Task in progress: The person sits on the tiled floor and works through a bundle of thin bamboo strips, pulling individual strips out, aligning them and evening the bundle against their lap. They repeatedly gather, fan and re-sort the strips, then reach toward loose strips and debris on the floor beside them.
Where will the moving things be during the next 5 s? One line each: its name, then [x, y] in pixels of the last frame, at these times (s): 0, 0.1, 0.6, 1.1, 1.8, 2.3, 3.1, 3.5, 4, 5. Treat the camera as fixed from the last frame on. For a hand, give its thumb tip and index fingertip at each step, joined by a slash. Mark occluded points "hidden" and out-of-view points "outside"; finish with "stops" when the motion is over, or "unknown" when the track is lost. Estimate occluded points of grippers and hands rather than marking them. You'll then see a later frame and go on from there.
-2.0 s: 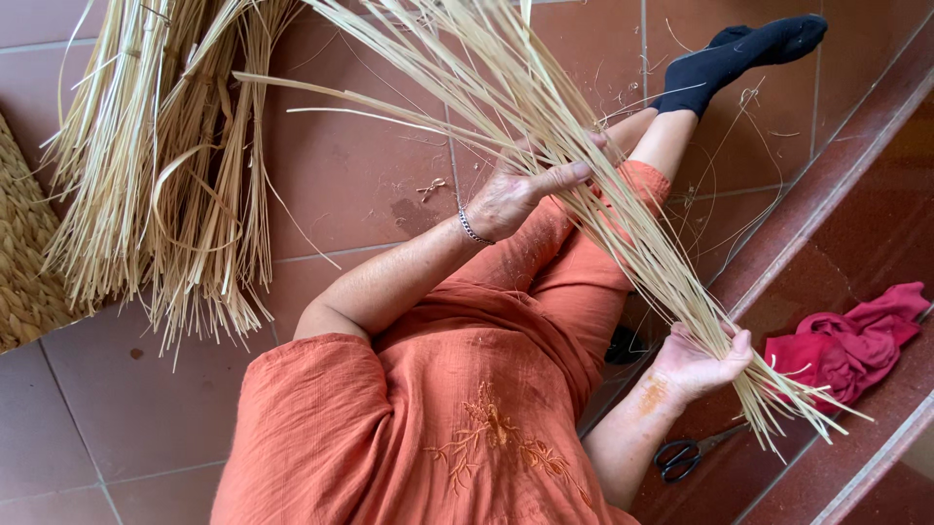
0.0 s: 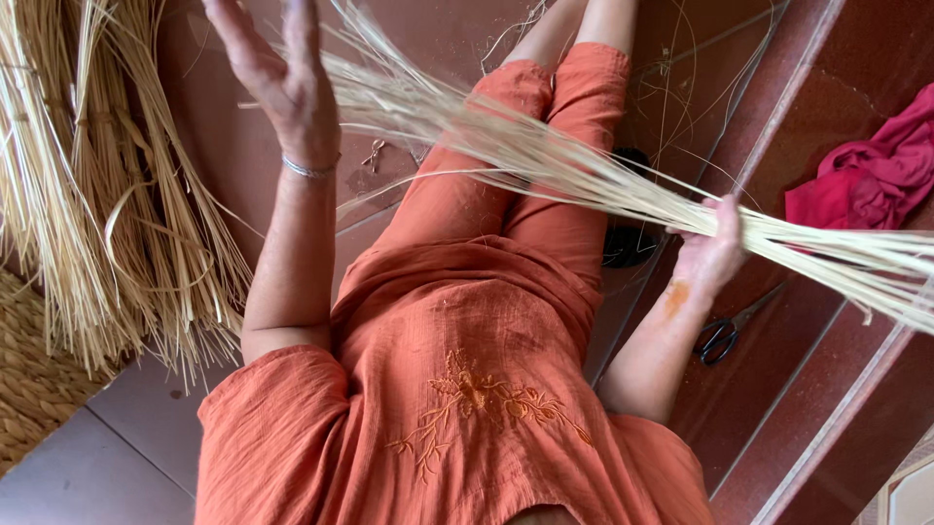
bundle of thin pale bamboo strips: [613, 187] [636, 195] [638, 231] [722, 252] [762, 203] [771, 205] [818, 210] [843, 223] [827, 180] [786, 123]
right hand: [747, 197]/[726, 201] [745, 204]/[727, 208] [788, 223]/[766, 220] [819, 313]/[794, 228] [760, 297]/[741, 286] [740, 293]/[723, 285] [775, 296]/[747, 277] [911, 287]/[870, 196] [863, 237]/[882, 180] outside

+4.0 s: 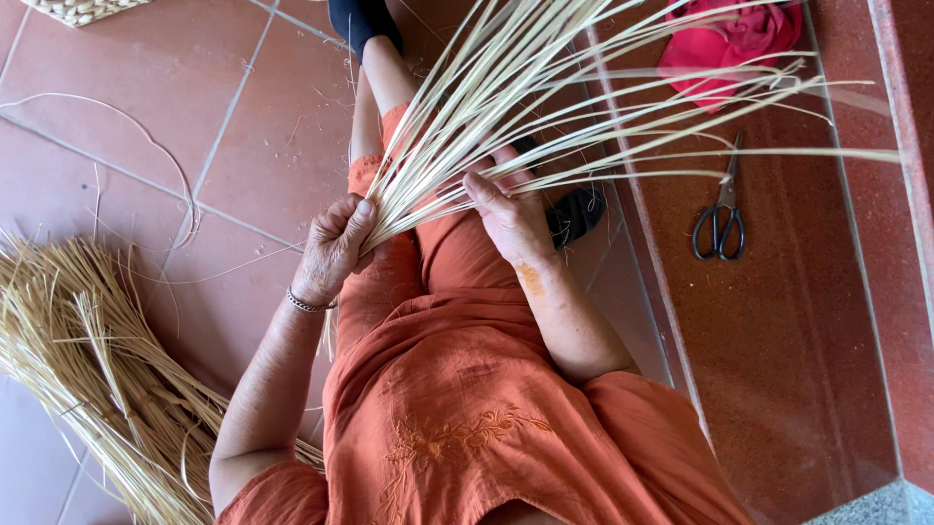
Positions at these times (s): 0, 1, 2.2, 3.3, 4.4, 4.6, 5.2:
bundle of thin pale bamboo strips: [438, 163] [362, 171] [352, 171] [400, 182] [437, 184] [449, 200] [431, 247]
left hand: [370, 207]/[378, 224] [281, 233]/[291, 246] [291, 226]/[299, 238] [314, 247]/[326, 259] [310, 272]/[324, 266] [313, 282]/[318, 267] [324, 310]/[303, 250]
right hand: [472, 181]/[472, 135] [516, 183]/[529, 154] [425, 225]/[423, 191] [452, 190]/[449, 125] [497, 172]/[483, 115] [517, 165]/[474, 99] [454, 196]/[426, 217]

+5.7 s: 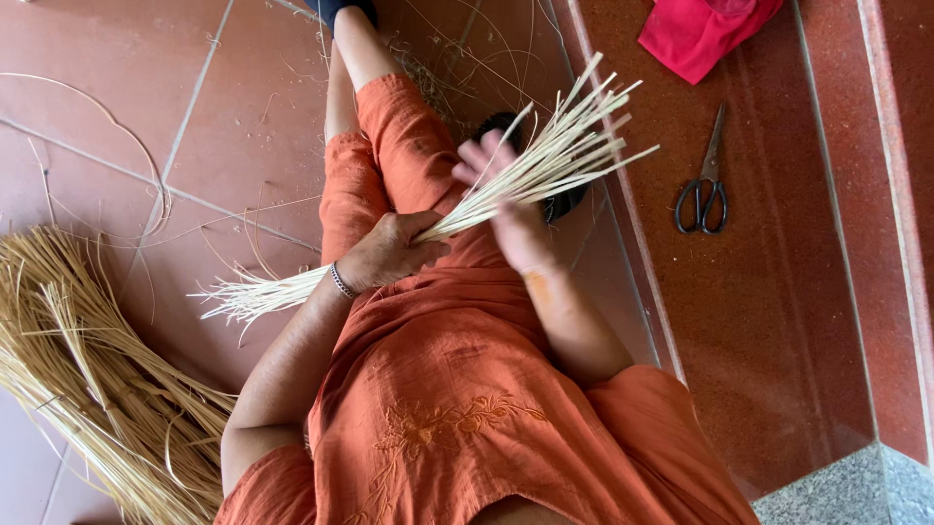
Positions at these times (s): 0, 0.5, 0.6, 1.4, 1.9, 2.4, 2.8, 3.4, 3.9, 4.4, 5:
left hand: [448, 247]/[453, 225] [458, 262]/[460, 235] [457, 259]/[459, 237] [449, 226]/[457, 230] [443, 216]/[454, 230] [439, 211]/[453, 237] [446, 218]/[461, 229] [468, 232]/[481, 212] [463, 220]/[471, 194] [466, 222]/[472, 198] [459, 207]/[464, 223]
right hand: [508, 192]/[493, 120] [688, 101]/[607, 50] [721, 92]/[626, 42] [585, 178]/[605, 155] [570, 164]/[594, 133] [563, 147]/[577, 129] [578, 139]/[586, 137] [715, 94]/[670, 4] [590, 135]/[601, 138] [601, 128]/[606, 127] [682, 130]/[636, 57]

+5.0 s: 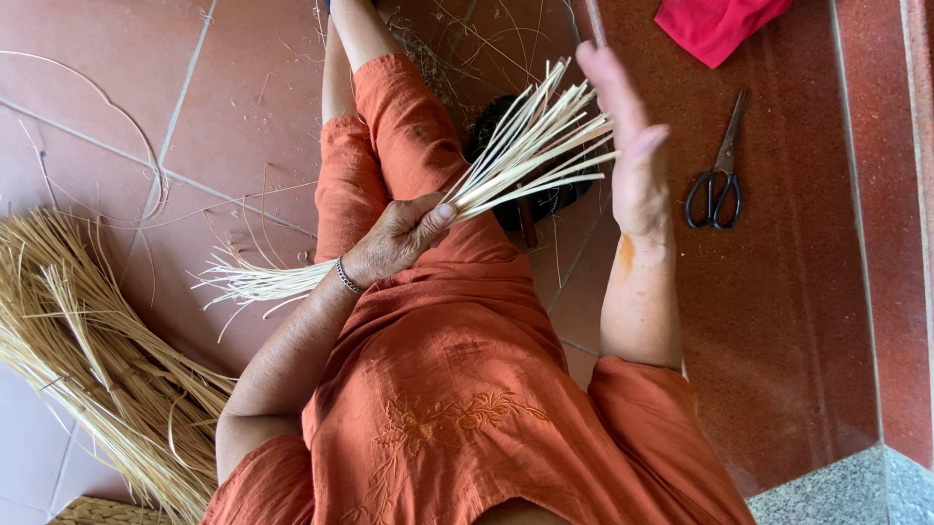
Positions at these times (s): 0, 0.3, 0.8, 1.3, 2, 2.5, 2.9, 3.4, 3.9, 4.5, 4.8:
bundle of thin pale bamboo strips: [429, 219] [425, 215] [434, 226] [433, 238] [425, 239] [407, 244] [421, 232] [412, 196] [408, 205] [445, 145] [462, 153]
left hand: [448, 211]/[456, 224] [443, 206]/[451, 220] [455, 224]/[467, 205] [473, 241]/[476, 208] [481, 231]/[480, 191] [463, 222]/[482, 181] [475, 212]/[467, 200] [445, 172]/[452, 184] [455, 213]/[454, 196] [327, 199]/[317, 202] [330, 202]/[317, 202]
right hand: [677, 140]/[631, 59] [650, 146]/[634, 153] [621, 138]/[633, 149] [665, 127]/[624, 58] [580, 116]/[586, 119] [512, 167]/[542, 155] [652, 111]/[643, 125] [591, 173]/[613, 138] [507, 139]/[495, 152] [686, 79]/[637, 56] [591, 117]/[547, 79]

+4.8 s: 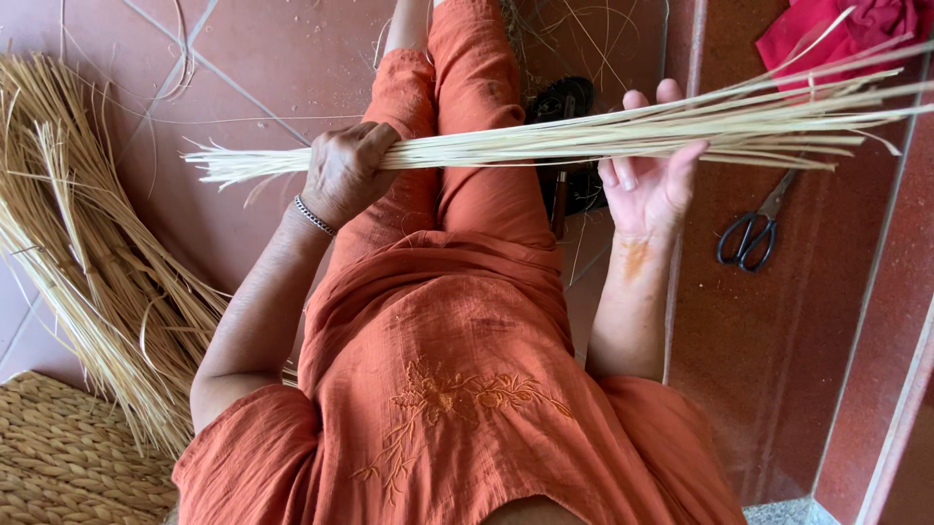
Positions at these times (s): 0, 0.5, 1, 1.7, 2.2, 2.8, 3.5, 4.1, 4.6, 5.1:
bundle of thin pale bamboo strips: [555, 141] [572, 157] [548, 121] [547, 119] [524, 147] [511, 142] [523, 119] [559, 133] [562, 130] [552, 100]
left hand: [399, 152]/[388, 149] [479, 221]/[486, 148] [480, 163]/[490, 172] [491, 166]/[479, 171] [485, 167]/[480, 154] [518, 148]/[530, 103] [300, 118]/[286, 121] [369, 216]/[324, 75] [464, 179]/[468, 169] [465, 174]/[475, 165]
right hand: [700, 145]/[664, 92] [683, 114]/[648, 120] [559, 159]/[565, 153] [655, 140]/[648, 132] [683, 126]/[673, 135] [605, 109]/[585, 109] [727, 97]/[688, 102] [695, 95]/[653, 112] [702, 84]/[644, 76] [563, 135]/[596, 118]

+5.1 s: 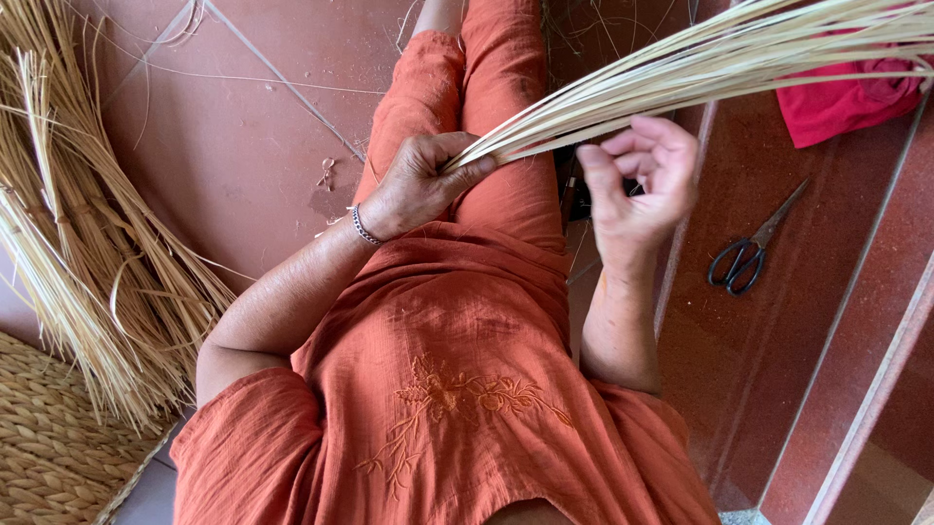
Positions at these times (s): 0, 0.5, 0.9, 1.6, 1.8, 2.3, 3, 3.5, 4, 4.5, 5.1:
bundle of thin pale bamboo strips: [591, 105] [567, 78] [565, 83] [559, 80] [560, 90] [598, 114] [570, 141] [571, 149] [607, 178] [566, 159] [591, 178]
left hand: [492, 168]/[501, 161] [480, 142]/[484, 163] [477, 141]/[471, 158] [464, 142]/[458, 152] [466, 149]/[457, 159] [478, 178]/[466, 178] [469, 172]/[472, 148] [418, 167]/[411, 148] [464, 208]/[467, 140] [405, 127]/[414, 106] [343, 66]/[326, 68]
right hand: [600, 143]/[634, 129] [690, 133]/[672, 138] [523, 163]/[551, 154] [664, 125]/[659, 146] [687, 133]/[692, 143] [685, 80]/[695, 84] [739, 116]/[692, 62] [746, 113]/[721, 78] [812, 151]/[742, 179] [871, 148]/[807, 177] [872, 174]/[807, 197]

